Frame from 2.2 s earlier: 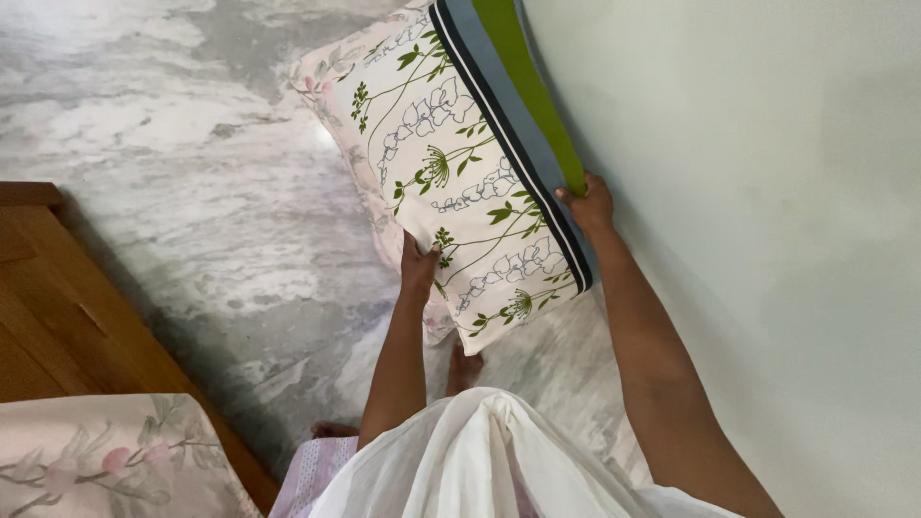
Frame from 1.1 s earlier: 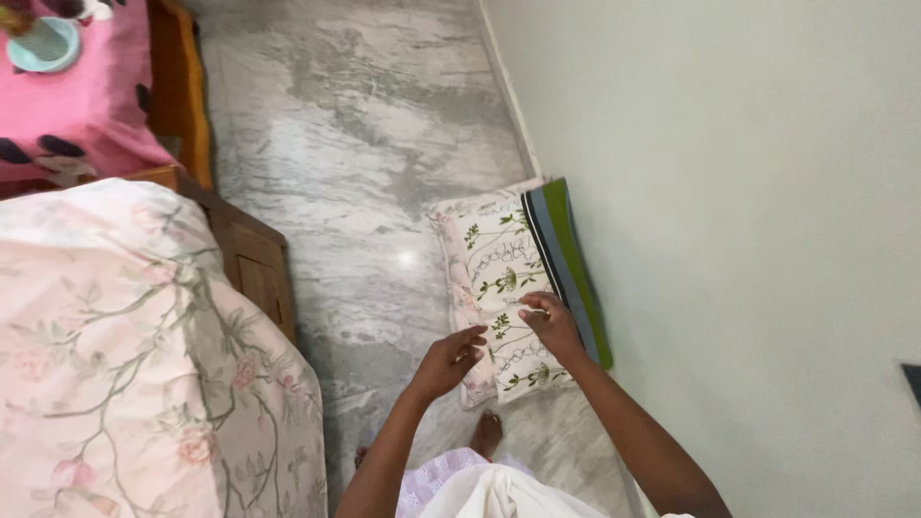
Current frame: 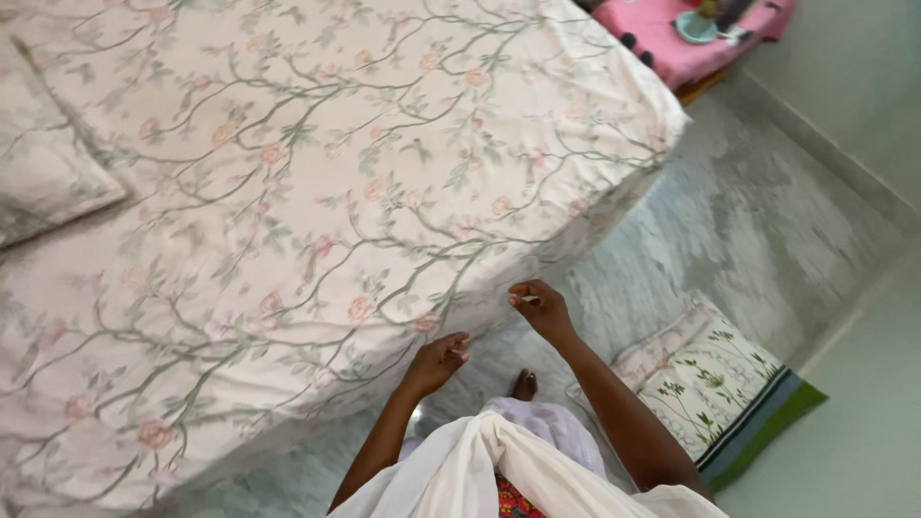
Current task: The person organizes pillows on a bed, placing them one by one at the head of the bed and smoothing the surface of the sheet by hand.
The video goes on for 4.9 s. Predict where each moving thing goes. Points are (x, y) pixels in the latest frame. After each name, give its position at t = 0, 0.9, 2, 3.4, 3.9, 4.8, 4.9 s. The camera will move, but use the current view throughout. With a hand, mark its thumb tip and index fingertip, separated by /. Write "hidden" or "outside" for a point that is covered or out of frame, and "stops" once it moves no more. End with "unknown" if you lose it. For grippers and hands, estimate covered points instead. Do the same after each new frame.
pink floral pillow: (36, 158) (36, 158) (36, 158) outside (72, 186) (115, 210) (107, 208)
left hand: (466, 357)/(465, 335) (238, 284)/(231, 275) (41, 231)/(45, 228) (10, 166)/outside (77, 196)/(42, 193) (48, 233)/(43, 258) (37, 229)/(45, 244)
right hand: (513, 298)/(514, 289) (243, 224)/(242, 217) (82, 181)/(94, 170) (120, 192)/(119, 186) (208, 248)/(212, 242) (173, 182)/(193, 184) (169, 179)/(186, 176)

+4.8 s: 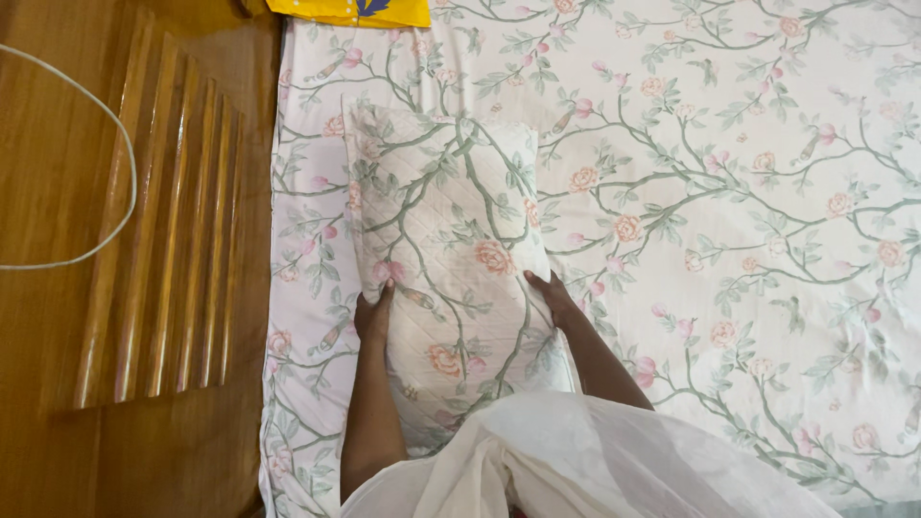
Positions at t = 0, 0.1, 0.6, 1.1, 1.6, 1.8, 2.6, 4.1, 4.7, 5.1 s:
pink floral pillow: (453, 273) (453, 275) (500, 304) (596, 345) (706, 394) (768, 425) outside outside outside outside
left hand: (393, 281)/(364, 288) (393, 282)/(379, 284) (424, 314)/(410, 299) (522, 379)/(500, 355) (644, 428)/(613, 392) (709, 441)/(675, 400) outside outside outside outside
right hand: (527, 273)/(531, 269) (531, 273)/(534, 264) (597, 319)/(602, 301) (730, 424)/(735, 394) (890, 515)/(880, 472) outside outside outside outside outside

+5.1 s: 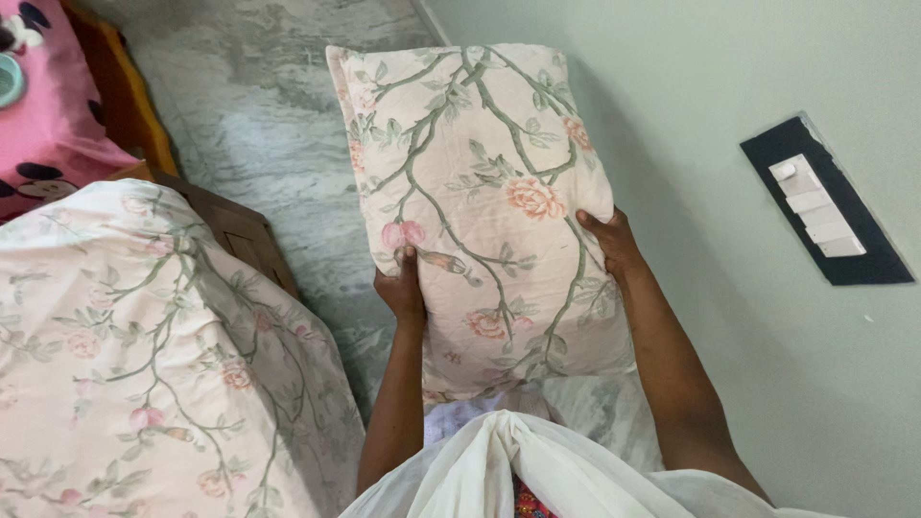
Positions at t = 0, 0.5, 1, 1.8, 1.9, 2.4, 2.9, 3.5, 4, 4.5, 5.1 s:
pink floral pillow: (486, 219) (485, 199) (460, 196) (481, 186) (486, 189) (501, 239) (501, 239) (501, 239) (501, 239) hidden hidden
left hand: (410, 249)/(398, 244) (437, 251)/(423, 253) (444, 253)/(429, 255) (468, 257)/(446, 251) (475, 258)/(450, 247) (486, 287)/(473, 276) (483, 367)/(471, 347) (402, 484)/(383, 462) outside outside outside
right hand: (578, 215)/(580, 201) (557, 193)/(553, 181) (524, 181)/(526, 172) (551, 194)/(561, 168) (556, 208)/(562, 182) (560, 272)/(560, 246) (519, 325)/(516, 289) (424, 409)/(406, 373) outside/(229, 515) outside outside

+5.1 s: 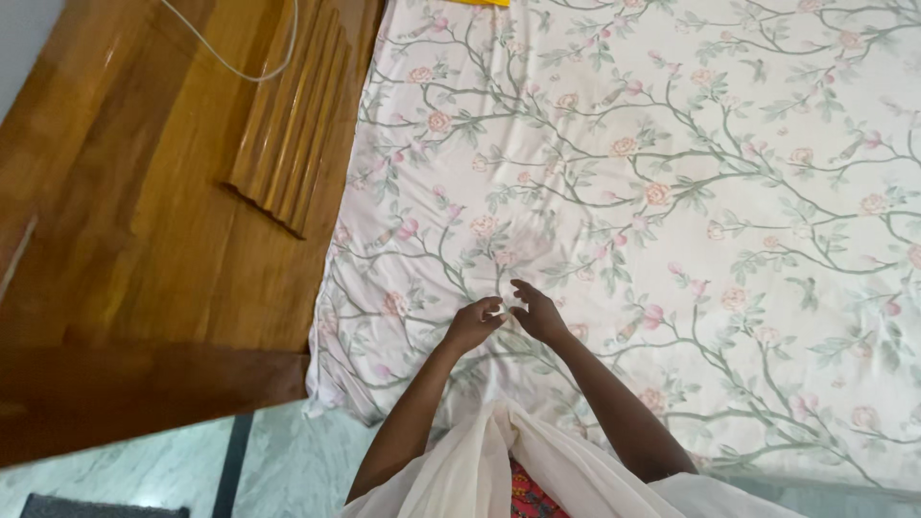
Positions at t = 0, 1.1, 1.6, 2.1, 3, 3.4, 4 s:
yellow pillow with blue leaves: (482, 3) (482, 3) (482, 3) (482, 3) (484, 62) (440, 26) (451, 30)
left hand: (504, 316)/(497, 299) (462, 176)/(456, 168) (476, 107)/(463, 85) (470, 109)/(451, 93) (467, 112)/(453, 103) (456, 97)/(439, 92) (403, 102)/(415, 104)
right hand: (513, 311)/(514, 281) (478, 151)/(479, 130) (486, 88)/(491, 68) (483, 74)/(498, 59) (491, 66)/(494, 62) (492, 73)/(494, 70) (506, 108)/(505, 110)

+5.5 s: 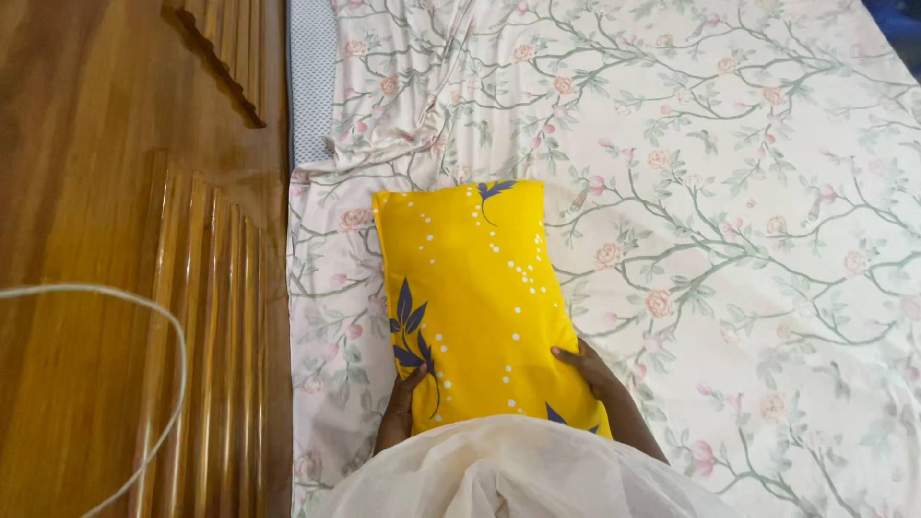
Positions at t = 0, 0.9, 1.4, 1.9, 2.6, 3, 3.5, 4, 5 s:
yellow pillow with blue leaves: (482, 317) outside outside outside outside outside outside outside outside
left hand: (427, 364)/(427, 349) outside/(444, 507) outside outside outside outside outside outside outside
right hand: (554, 351)/(557, 338) (610, 503)/(606, 484) outside outside outside outside outside outside outside

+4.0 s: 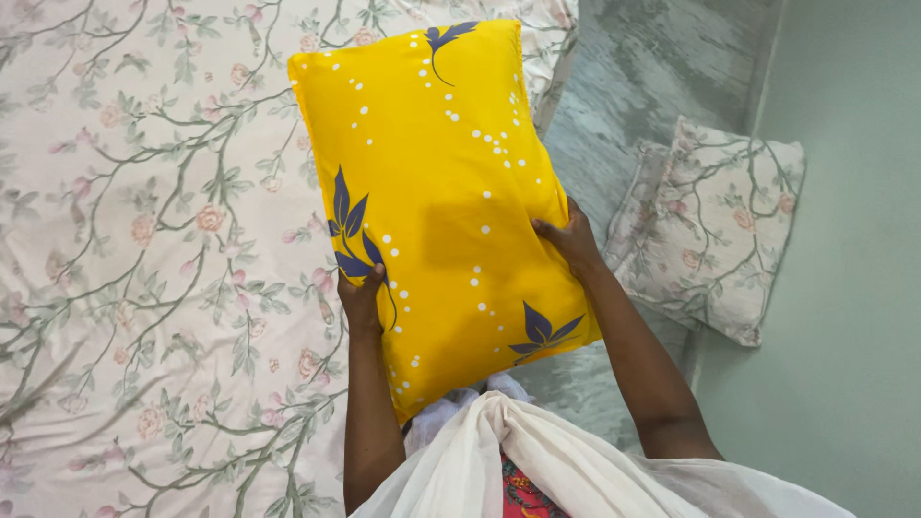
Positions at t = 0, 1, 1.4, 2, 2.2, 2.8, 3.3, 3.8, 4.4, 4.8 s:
yellow pillow with blue leaves: (439, 213) (674, 10) (734, 9) (793, 1) (799, 12) (816, 2) (809, 5) (782, 31) (748, 54) (753, 77)
left hand: (381, 264)/(362, 244) (563, 104)/(550, 87) (631, 66)/(592, 58) (694, 77)/(641, 63) (702, 91)/(653, 77) (721, 90)/(674, 76) (724, 105)/(678, 82) (712, 122)/(674, 96) (678, 156)/(650, 126) (680, 166)/(665, 153)
right hand: (533, 223)/(542, 196) (708, 111)/(717, 103) (752, 82)/(760, 84) (779, 92)/(793, 100) (782, 109)/(793, 121) (797, 106)/(805, 113) (801, 107)/(813, 104) (779, 123)/(800, 116) (735, 160)/(743, 140) (693, 175)/(694, 165)

